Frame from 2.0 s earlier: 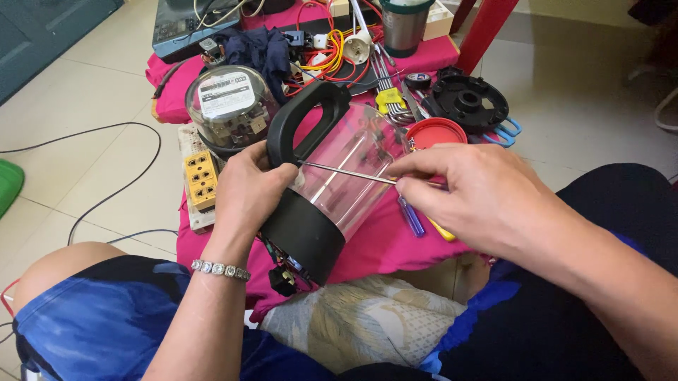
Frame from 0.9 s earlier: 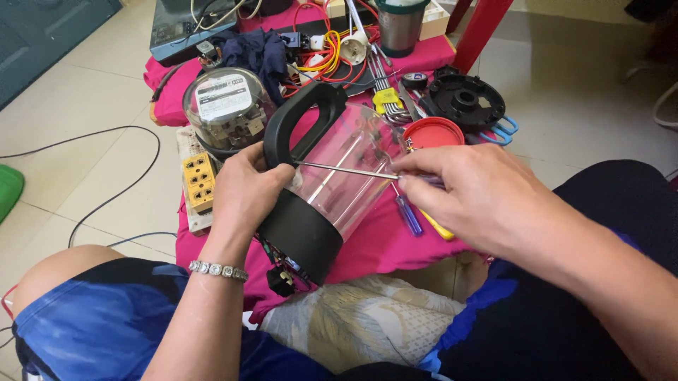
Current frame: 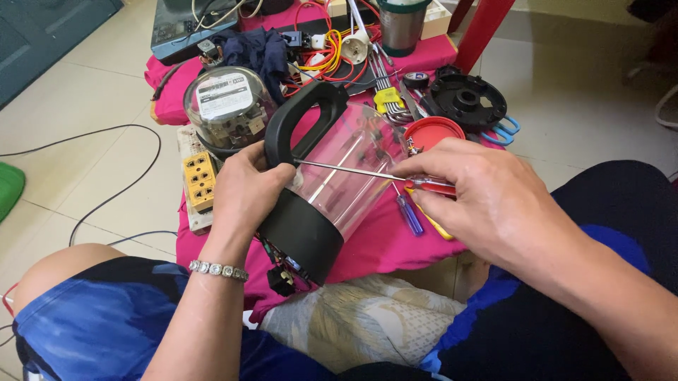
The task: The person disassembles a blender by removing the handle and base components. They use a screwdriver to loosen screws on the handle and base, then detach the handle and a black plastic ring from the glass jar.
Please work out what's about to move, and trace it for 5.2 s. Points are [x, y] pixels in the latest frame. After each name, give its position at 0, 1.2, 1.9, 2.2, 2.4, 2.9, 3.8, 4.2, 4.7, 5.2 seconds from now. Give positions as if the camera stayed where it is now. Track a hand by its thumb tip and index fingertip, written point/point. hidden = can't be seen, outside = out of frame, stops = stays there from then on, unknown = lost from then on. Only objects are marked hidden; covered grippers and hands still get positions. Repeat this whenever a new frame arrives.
long red-handled screwdriver: [396, 179] [449, 151] [474, 144] [472, 136] [470, 136] [468, 144] [464, 147] stops
right hand: [425, 199]/[400, 172] [480, 174]/[464, 150] [491, 157]/[486, 143] [493, 145]/[484, 138] [484, 147]/[482, 134] [491, 156]/[481, 144] [474, 146]/[469, 155] [472, 146]/[469, 160] [475, 146]/[474, 160] [469, 144]/[468, 153]

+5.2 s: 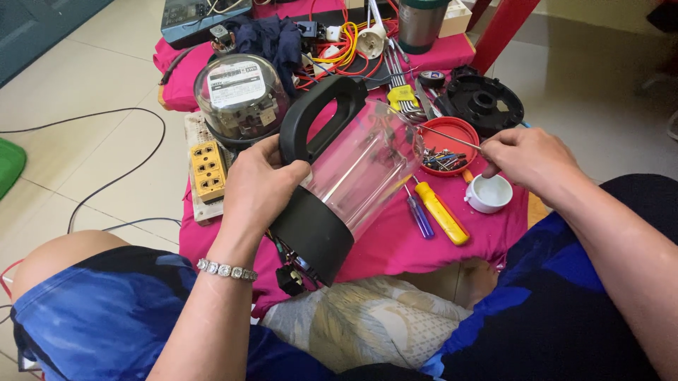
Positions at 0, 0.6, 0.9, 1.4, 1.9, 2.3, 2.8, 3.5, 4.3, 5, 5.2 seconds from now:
glass blender jar with black handle and base: [334, 181] [335, 181] [335, 179] [340, 178] [348, 180] [350, 179] stops
long red-handled screwdriver: [478, 148] [476, 141] [480, 132] [467, 134] [464, 128] [461, 124] [467, 128] [450, 108] [469, 121] [469, 127] [459, 118]
left hand: [300, 169]/[296, 148] [300, 169]/[295, 145] [300, 168]/[297, 146] [323, 132]/[299, 119] [352, 99]/[327, 90] [357, 109]/[333, 95] stops
right hand: [489, 147]/[487, 157] [489, 143]/[484, 151] [495, 137]/[485, 146] [480, 147]/[470, 139] [477, 136]/[461, 129] [472, 130]/[456, 127] [485, 118]/[454, 133] [483, 132]/[458, 110] [486, 132]/[456, 137] [486, 137]/[465, 134] [490, 146]/[468, 119]

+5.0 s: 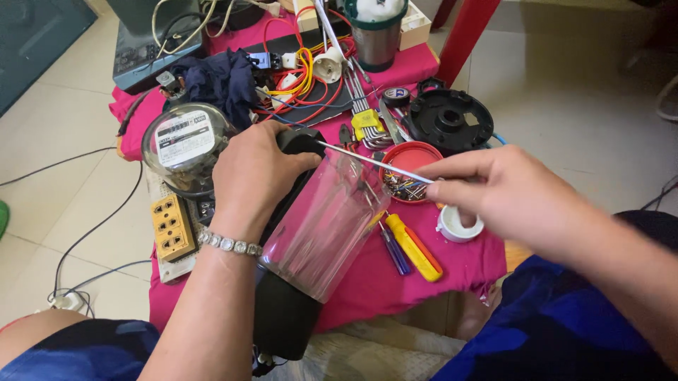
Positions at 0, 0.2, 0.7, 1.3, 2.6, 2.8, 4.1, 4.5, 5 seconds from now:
long red-handled screwdriver: [421, 179] [408, 172] [400, 170] [415, 162] [416, 169] [418, 170] [414, 168] [410, 164] [414, 161]
right hand: [438, 191]/[418, 186] [443, 201]/[418, 172] [443, 194]/[410, 172] [440, 182]/[422, 154] [434, 188]/[418, 164] [437, 187]/[422, 178] [430, 184]/[421, 170] [420, 179]/[422, 159] [433, 175]/[422, 160]

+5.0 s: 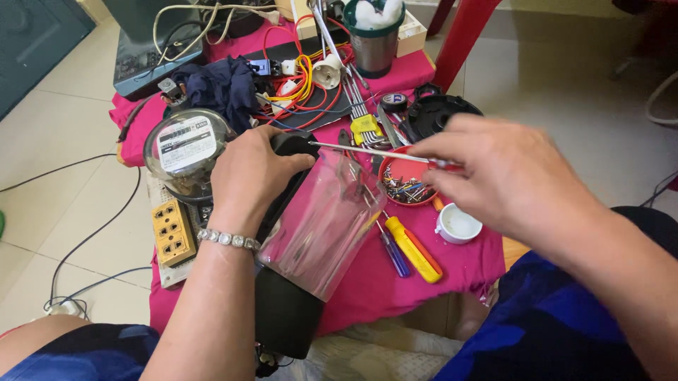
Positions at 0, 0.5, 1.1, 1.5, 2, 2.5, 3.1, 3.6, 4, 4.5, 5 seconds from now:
glass blender jar with black handle and base: [309, 235] [307, 235] [300, 230] [300, 230] [301, 230] [292, 219] [292, 219] [292, 219] [292, 219] [281, 231] [279, 234]
long red-handled screwdriver: [413, 159] [409, 158] [398, 155] [395, 157] [400, 158] [449, 156] [463, 164] [465, 162] [443, 153] [402, 204] hidden
left hand: [306, 162]/[283, 151] [304, 160]/[282, 144] [295, 149]/[298, 128] [291, 144]/[294, 140] [293, 138]/[282, 138] [347, 127]/[345, 122] [395, 143]/[393, 150] [396, 145]/[396, 151] [341, 109]/[341, 108] [260, 164]/[239, 155] [254, 158]/[241, 155]
right hand: [431, 173]/[421, 158] [421, 169]/[411, 162] [401, 168]/[395, 152] [396, 170]/[389, 153] [400, 171]/[397, 155] [462, 169]/[459, 155] [473, 176]/[467, 166] [475, 172]/[468, 163] [456, 171]/[449, 153] [400, 217]/[401, 198] [333, 162]/[341, 165]

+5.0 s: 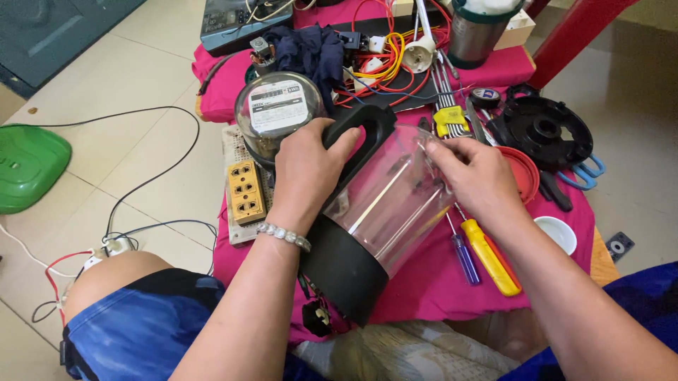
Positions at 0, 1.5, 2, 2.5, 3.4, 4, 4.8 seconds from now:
glass blender jar with black handle and base: [369, 212] [388, 226] [389, 225] [380, 221] [365, 222] [365, 237] [371, 244]
left hand: [355, 130]/[334, 127] [380, 126]/[382, 154] [378, 121]/[382, 152] [389, 119]/[388, 143] [322, 207]/[326, 192] [357, 226]/[331, 193] [331, 139]/[346, 166]
right hand: [431, 148]/[432, 153] [408, 145]/[426, 122] [407, 148]/[407, 103] [415, 139]/[415, 107] [401, 141]/[396, 105] [391, 158]/[397, 133] [341, 166]/[365, 192]

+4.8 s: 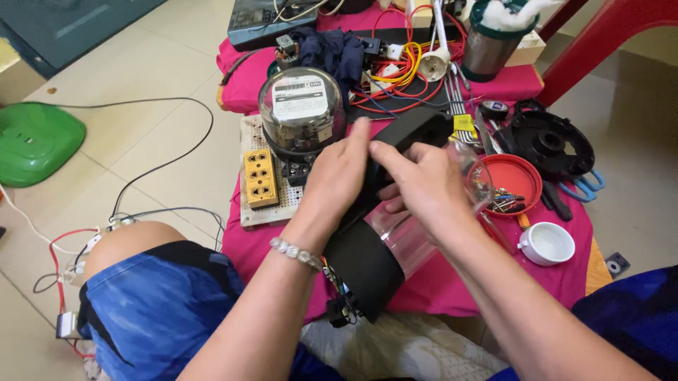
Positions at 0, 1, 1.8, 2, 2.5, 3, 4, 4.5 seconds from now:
glass blender jar with black handle and base: [392, 217] [404, 210] [400, 206] [399, 206] [400, 194] [402, 200] [419, 142] [430, 116]
yellow-handled screwdriver: hidden [495, 245] hidden hidden hidden hidden [460, 199] [475, 199]
left hand: [364, 119]/[368, 152] [415, 129]/[413, 153] [409, 126]/[412, 145] [445, 112]/[421, 155] [428, 111]/[420, 148] [420, 111]/[417, 143] [390, 71]/[401, 103] [358, 51]/[387, 82]
right hand: [367, 148]/[384, 176] [403, 157]/[400, 176] [436, 123]/[415, 158] [441, 115]/[414, 146] [451, 121]/[427, 142] [467, 128]/[437, 163] [456, 226]/[473, 226] [476, 206]/[481, 209]

